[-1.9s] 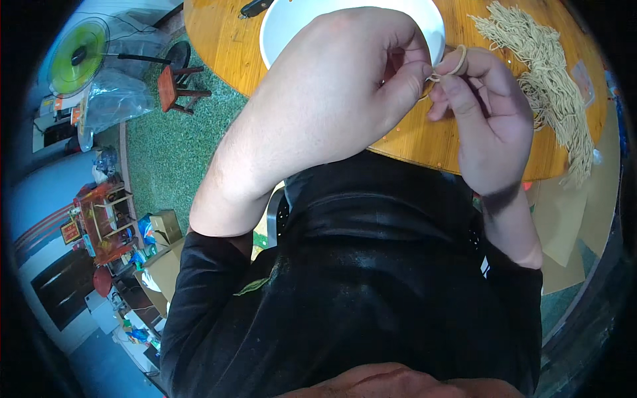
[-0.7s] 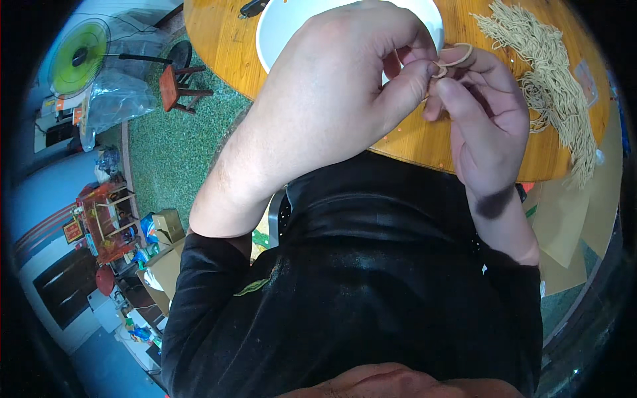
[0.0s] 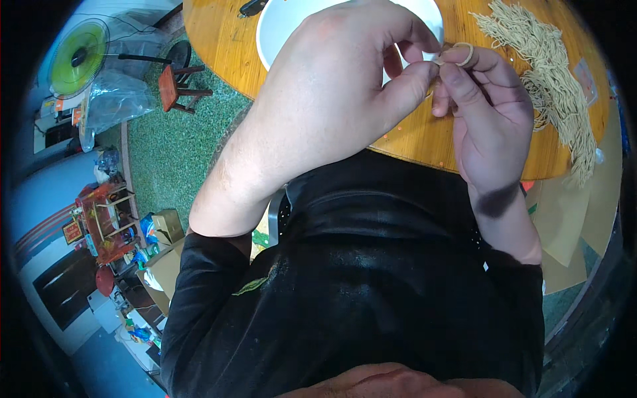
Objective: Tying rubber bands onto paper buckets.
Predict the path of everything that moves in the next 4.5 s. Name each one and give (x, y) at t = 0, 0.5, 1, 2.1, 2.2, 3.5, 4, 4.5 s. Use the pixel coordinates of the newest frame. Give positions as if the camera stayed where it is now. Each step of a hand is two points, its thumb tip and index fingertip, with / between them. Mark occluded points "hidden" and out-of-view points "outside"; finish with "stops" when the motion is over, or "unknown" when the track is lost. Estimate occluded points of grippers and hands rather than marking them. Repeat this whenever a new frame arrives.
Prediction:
tan string: (464, 62) (461, 57) (465, 68) (464, 115) (463, 114) (462, 91) (447, 105) (457, 83)
left hand: (425, 70)/(413, 56) (423, 68)/(420, 57) (415, 70)/(408, 62) (421, 60)/(431, 62) (422, 60)/(432, 64) (420, 47)/(413, 59) (399, 36)/(389, 31) (415, 48)/(429, 21)
right hand: (450, 75)/(445, 57) (463, 71)/(447, 51) (447, 77)/(448, 61) (429, 92)/(437, 83) (429, 94)/(437, 84) (427, 79)/(443, 76) (435, 98)/(443, 96) (447, 92)/(452, 76)

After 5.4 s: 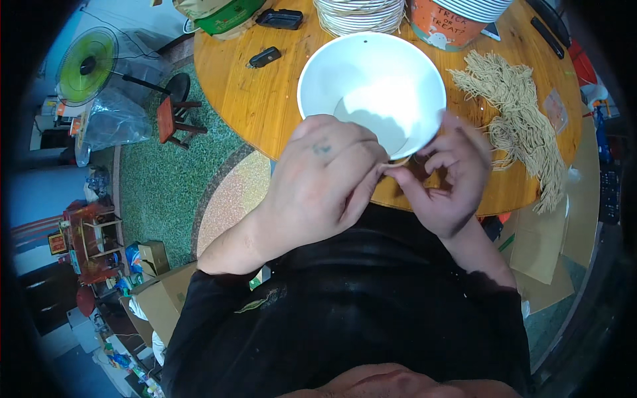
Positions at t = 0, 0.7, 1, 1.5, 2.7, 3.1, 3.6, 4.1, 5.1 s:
orange paper bucket with white inside: (371, 95) (352, 109) (344, 102) (324, 87) (311, 73) (311, 73) (311, 73) (315, 77) (331, 77)
tan string: (397, 163) (412, 136) (378, 115) (373, 88) (390, 87) (375, 102) (361, 90) (386, 104) (376, 119)
left hand: (374, 164)/(380, 154) (294, 166)/(303, 159) (270, 149)/(256, 130) (270, 143)/(295, 120) (375, 160)/(393, 134) (366, 165)/(379, 151) (351, 129)/(351, 111) (333, 134)/(347, 110) (351, 125)/(362, 104)
right hand: (401, 164)/(422, 140) (481, 128)/(474, 116) (461, 117)/(461, 110) (449, 125)/(449, 123) (458, 112)/(432, 96) (374, 183)/(377, 153) (397, 128)/(399, 126) (440, 103)/(424, 99) (386, 123)/(383, 121)

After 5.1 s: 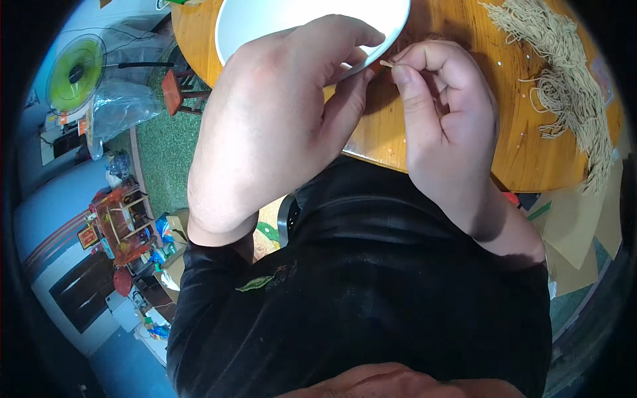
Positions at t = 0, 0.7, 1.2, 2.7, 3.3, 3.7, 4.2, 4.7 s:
orange paper bucket with white inside: (309, 12) (310, 13) (304, 52) (292, 37) (283, 40) (286, 41) (281, 46) (294, 56)
tan string: (388, 64) (382, 63) (378, 60) (401, 52) (396, 16) (392, 20) (389, 8) (388, 30)
left hand: (350, 75)/(362, 44) (344, 73)/(362, 40) (367, 68)/(365, 58) (355, 66)/(355, 59) (349, 59)/(360, 51) (354, 58)/(364, 49) (360, 40)/(369, 34) (358, 44)/(354, 22)
right hand: (403, 69)/(398, 66) (391, 68)/(388, 64) (385, 72)/(390, 65) (443, 34)/(420, 17) (410, 17)/outside (406, 16)/outside (420, 15)/outside (400, 50)/(394, 29)

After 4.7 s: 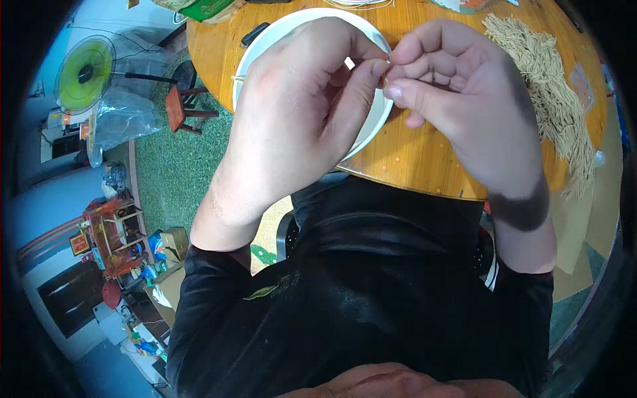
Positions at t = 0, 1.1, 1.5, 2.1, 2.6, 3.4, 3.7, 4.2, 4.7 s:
orange paper bucket with white inside: (315, 82) (326, 86) (331, 89) (326, 89) (340, 94) (330, 72) (327, 74) (333, 79) (351, 77)
tan string: (387, 65) (404, 90) (404, 90) (405, 81) (394, 85) (419, 73) (415, 66) (430, 76) (467, 64)
left hand: (364, 75)/(362, 57) (378, 94)/(380, 85) (397, 90)/(396, 85) (392, 78)/(397, 76) (335, 105)/(353, 91) (372, 60)/(386, 35) (415, 66)/(447, 48) (454, 72)/(482, 60) (418, 89)/(430, 67)
right hand: (396, 80)/(392, 64) (420, 94)/(428, 56) (426, 113)/(430, 104) (414, 93)/(416, 89) (420, 119)/(416, 122) (427, 84)/(414, 70) (424, 67)/(412, 57) (412, 82)/(400, 61) (462, 79)/(438, 79)

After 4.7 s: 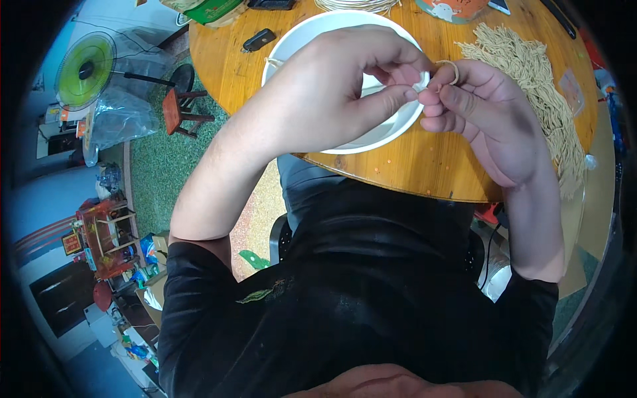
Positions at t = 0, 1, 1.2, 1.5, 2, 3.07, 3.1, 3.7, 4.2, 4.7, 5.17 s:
orange paper bucket with white inside: (346, 82) (354, 73) (359, 71) (359, 75) (360, 74) (361, 79) (362, 79) (379, 90) (445, 70) hidden outside
tan string: (453, 70) (460, 82) (467, 82) (469, 79) (462, 73) (443, 92) (444, 93) (467, 135) (431, 25) hidden hidden
left hand: (407, 93)/(419, 73) (429, 93)/(420, 82) (430, 92)/(425, 84) (432, 94)/(421, 84) (432, 93)/(427, 78) (441, 82)/(439, 80) (441, 83)/(438, 81) (441, 122)/(443, 85) (398, 130)/(379, 54) unknown
right hand: (448, 83)/(427, 84) (444, 101)/(435, 89) (452, 100)/(438, 84) (460, 95)/(442, 83) (451, 95)/(445, 76) (437, 101)/(448, 97) (437, 102)/(448, 98) (469, 125)/(499, 153) (443, 225)/(566, 86) unknown

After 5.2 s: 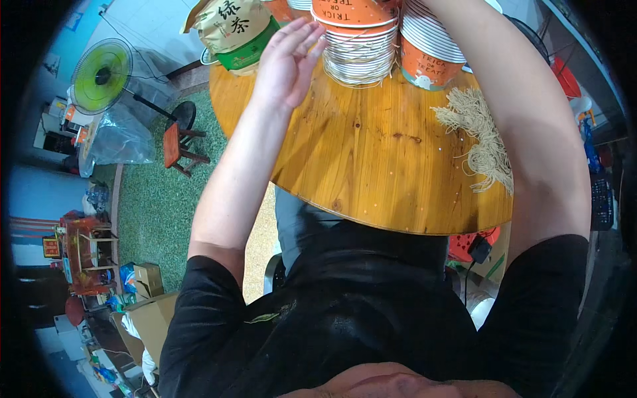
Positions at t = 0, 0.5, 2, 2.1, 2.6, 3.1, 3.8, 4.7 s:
orange paper bucket with white inside: hidden hidden hidden (469, 109) (361, 134) (350, 122) (356, 124) (356, 124)
tan string: hidden hidden hidden hidden hidden hidden (460, 155) (394, 198)
left hand: (303, 26)/(307, 21) (363, 160)/(358, 133) (359, 165)/(349, 138) (357, 176)/(337, 141) (352, 190)/(360, 173) (331, 171)/(342, 158) (356, 220)/(357, 213) (391, 209)/(390, 203)

